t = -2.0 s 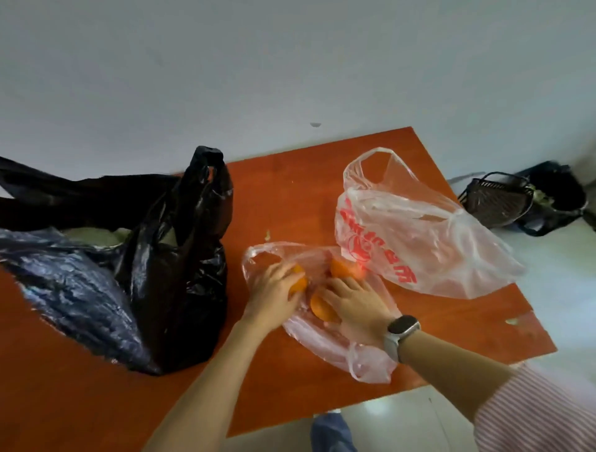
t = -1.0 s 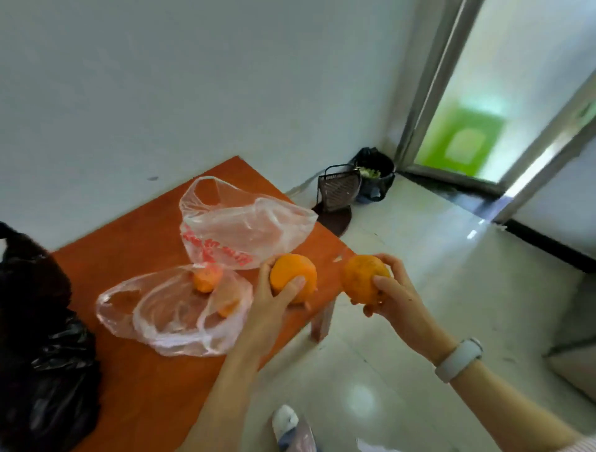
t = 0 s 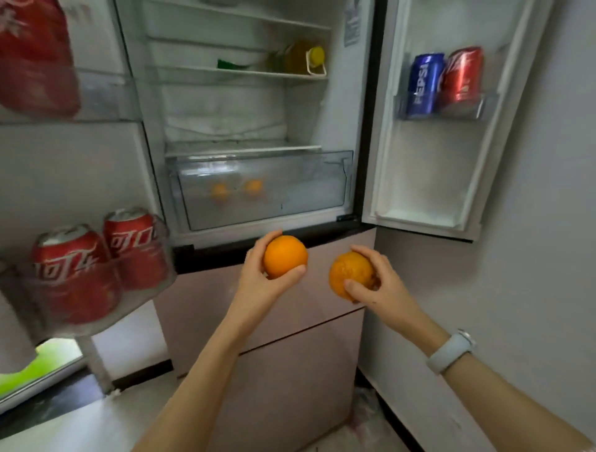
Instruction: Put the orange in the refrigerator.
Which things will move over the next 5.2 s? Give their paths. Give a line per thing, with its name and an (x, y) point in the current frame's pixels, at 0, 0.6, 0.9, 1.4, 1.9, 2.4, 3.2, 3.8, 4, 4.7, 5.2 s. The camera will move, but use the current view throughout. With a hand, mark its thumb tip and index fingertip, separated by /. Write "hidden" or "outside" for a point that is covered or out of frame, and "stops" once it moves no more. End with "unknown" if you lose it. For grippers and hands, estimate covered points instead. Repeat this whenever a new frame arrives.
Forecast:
orange: (285, 257) (256, 125) (263, 157) (277, 186) stops
orange: (351, 275) (300, 123) (296, 150) (301, 178) (300, 184) stops
left hand: (308, 272)/(282, 231) (266, 132)/(255, 111) (267, 165)/(266, 148) (280, 192)/(280, 179) (281, 193)/(278, 180) (273, 150)/(272, 144) (224, 393)/(196, 394) unknown
right hand: (341, 283)/(350, 248) (293, 128)/(294, 108) (291, 154)/(289, 149) (301, 185)/(296, 179) (302, 188)/(289, 183) (287, 148)/(282, 149) (254, 341)/(235, 339) unknown

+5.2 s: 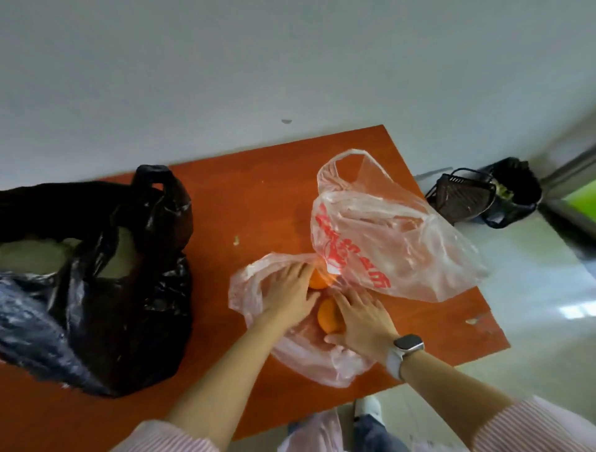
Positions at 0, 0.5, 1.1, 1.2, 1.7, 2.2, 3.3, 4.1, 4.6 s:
orange: (319, 276) (315, 301) outside outside hidden hidden hidden hidden hidden
orange: (332, 315) (356, 318) outside hidden hidden hidden hidden hidden hidden
left hand: (321, 286)/(314, 254) (319, 321)/(318, 272) outside outside unknown
right hand: (323, 336)/(328, 281) (342, 335)/(350, 283) outside outside unknown

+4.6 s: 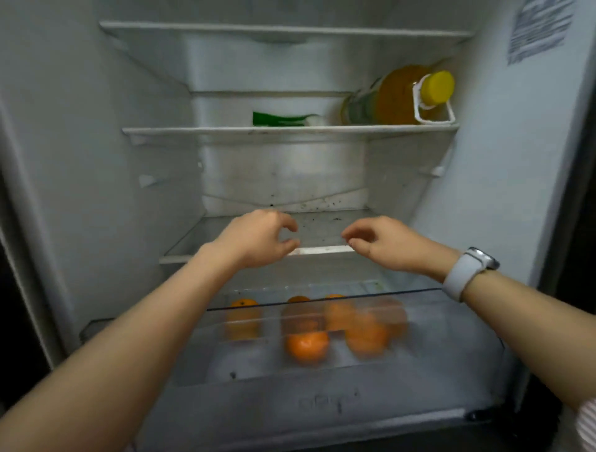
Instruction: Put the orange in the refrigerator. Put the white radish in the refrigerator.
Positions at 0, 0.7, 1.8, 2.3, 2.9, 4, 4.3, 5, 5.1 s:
clear refrigerator drawer: (303, 363) (342, 364) (324, 301) stops
left hand: (301, 239)/(298, 225) (243, 441)/(238, 356) outside unknown
right hand: (346, 240)/(337, 235) (342, 401)/(321, 337) outside unknown

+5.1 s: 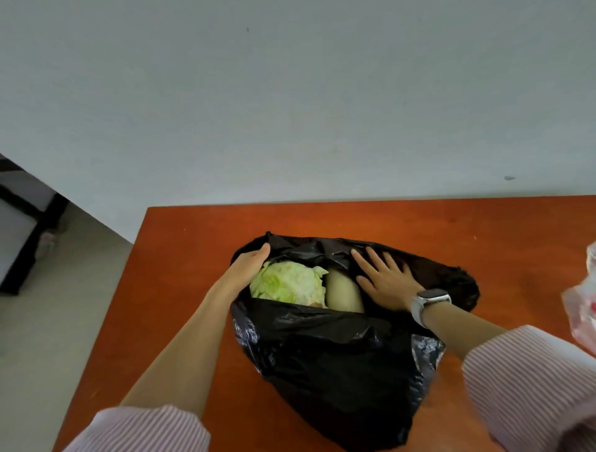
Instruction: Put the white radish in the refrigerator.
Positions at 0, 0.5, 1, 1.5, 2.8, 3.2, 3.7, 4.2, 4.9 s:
white radish: (344, 292) (344, 292) (344, 292) (342, 306) (371, 278) outside hidden hidden hidden
black plastic bag: (345, 331) (345, 337) (342, 345) (344, 332) stops
left hand: (272, 244)/(273, 253) (345, 276)/(350, 259) (341, 269)/(344, 248) (322, 278)/(324, 253) (392, 179)/(360, 141) outside unknown
right hand: (356, 275)/(352, 250) (370, 315)/(356, 291) (403, 376)/(375, 363) (327, 322)/(364, 284) (352, 351)/(421, 262) outside unknown

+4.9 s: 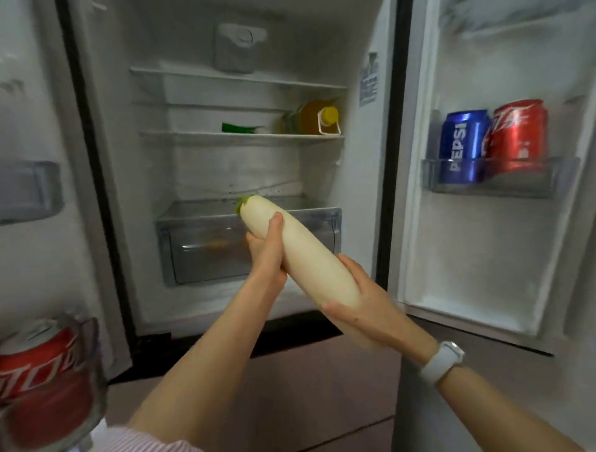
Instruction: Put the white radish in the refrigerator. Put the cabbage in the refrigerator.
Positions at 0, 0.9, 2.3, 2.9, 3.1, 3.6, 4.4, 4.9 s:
white radish: (307, 264) (295, 181) (301, 197) hidden hidden hidden hidden hidden
left hand: (281, 215)/(265, 226) (294, 197)/(292, 183) (262, 278)/(255, 259) unknown
right hand: (317, 300)/(335, 248) (301, 192)/(309, 184) (297, 266)/(292, 253) unknown

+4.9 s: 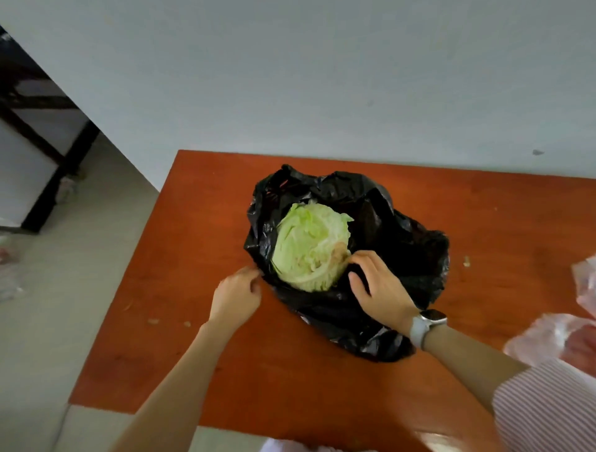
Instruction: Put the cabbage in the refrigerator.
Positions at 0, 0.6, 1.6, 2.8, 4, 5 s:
black plastic bag: (349, 266) (345, 271) (327, 266) (327, 266) hidden hidden
left hand: (251, 279)/(262, 268) (268, 205)/(269, 211) (296, 227)/(285, 208) unknown
right hand: (347, 268)/(345, 255) (330, 201)/(321, 199) (333, 220)/(336, 211) unknown

